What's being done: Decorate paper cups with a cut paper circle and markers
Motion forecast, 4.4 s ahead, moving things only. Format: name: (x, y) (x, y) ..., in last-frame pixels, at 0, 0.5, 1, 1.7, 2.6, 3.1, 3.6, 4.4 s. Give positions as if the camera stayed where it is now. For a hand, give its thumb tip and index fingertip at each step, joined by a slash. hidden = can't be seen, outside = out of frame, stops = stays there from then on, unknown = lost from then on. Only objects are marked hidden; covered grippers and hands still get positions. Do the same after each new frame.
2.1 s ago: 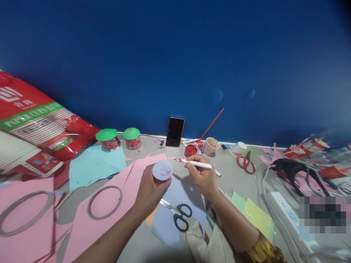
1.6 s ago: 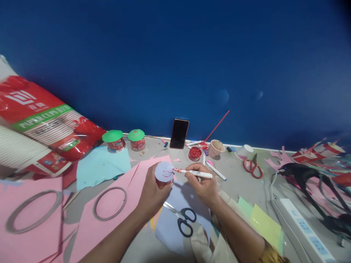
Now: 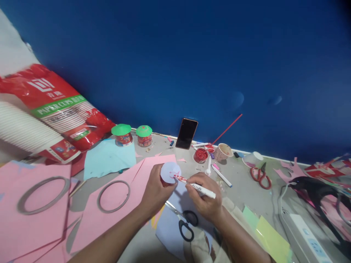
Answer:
white marker with red tip: (195, 186) (194, 188) (194, 188) (197, 177) (192, 190) (193, 190) (201, 188) (196, 192)
right hand: (190, 183)/(186, 186) (188, 185)/(184, 188) (188, 186)/(185, 188) (193, 176)/(187, 171) (190, 204)/(187, 189) (192, 200)/(188, 192) (202, 203)/(197, 188) (194, 189)/(190, 191)

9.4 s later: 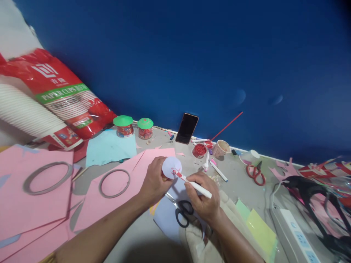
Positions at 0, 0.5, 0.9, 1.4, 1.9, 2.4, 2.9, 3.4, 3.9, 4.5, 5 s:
paper cup topped with lavender paper circle: (171, 169) (171, 169) (172, 169) (171, 169) (167, 166) (165, 163) (164, 162) (164, 161) (163, 160) (162, 161) (165, 164)
white marker with red tip: (193, 185) (193, 184) (193, 184) (193, 183) (196, 179) (184, 169) (182, 176) (176, 183) stops
white marker with blue end: (218, 171) (218, 171) (218, 171) (218, 171) (218, 171) (218, 171) (218, 171) (216, 167) (217, 166) (223, 161) (195, 165)
left hand: (174, 175)/(172, 162) (174, 175)/(172, 162) (173, 175)/(172, 163) (173, 175)/(172, 163) (172, 171)/(167, 158) (171, 168)/(165, 158) (172, 167)/(165, 157) (175, 168)/(168, 161) (174, 166)/(164, 158) (174, 167)/(164, 157) (171, 169)/(165, 157)
right hand: (189, 181)/(186, 183) (188, 181)/(185, 183) (187, 180)/(185, 183) (189, 180)/(185, 182) (191, 178)/(187, 177) (189, 193)/(178, 172) (188, 192)/(177, 180) (223, 169)/(222, 172) (221, 171)/(220, 172) (223, 163)/(222, 163) (196, 165)/(196, 165)

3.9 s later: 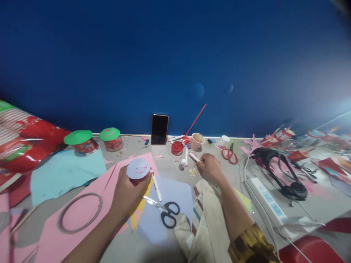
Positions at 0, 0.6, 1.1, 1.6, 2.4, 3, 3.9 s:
paper cup topped with lavender paper circle: (138, 170) (138, 171) (142, 173) (146, 174) (147, 174) (148, 174) (143, 173)
white marker with blue end: (196, 159) (199, 153) (169, 167) (161, 178) (160, 178) (160, 178) (168, 168)
left hand: (152, 173)/(141, 168) (151, 173)/(140, 166) (150, 176)/(141, 166) (150, 180)/(142, 170) (150, 180)/(143, 170) (149, 181)/(143, 170) (150, 176)/(140, 166)
right hand: (201, 163)/(201, 164) (199, 155)/(199, 155) (169, 166)/(169, 167) (161, 177)/(157, 181) (157, 178)/(155, 182) (158, 177)/(155, 182) (167, 168)/(165, 168)

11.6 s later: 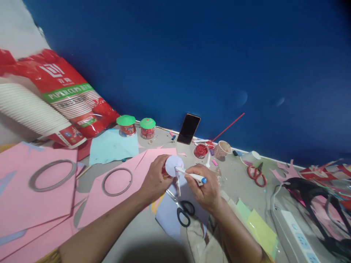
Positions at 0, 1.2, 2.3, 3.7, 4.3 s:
white marker with blue end: (191, 175) (199, 171) (192, 171) stops
right hand: (188, 174)/(185, 175) (197, 169)/(194, 171) (190, 169)/(187, 171) stops

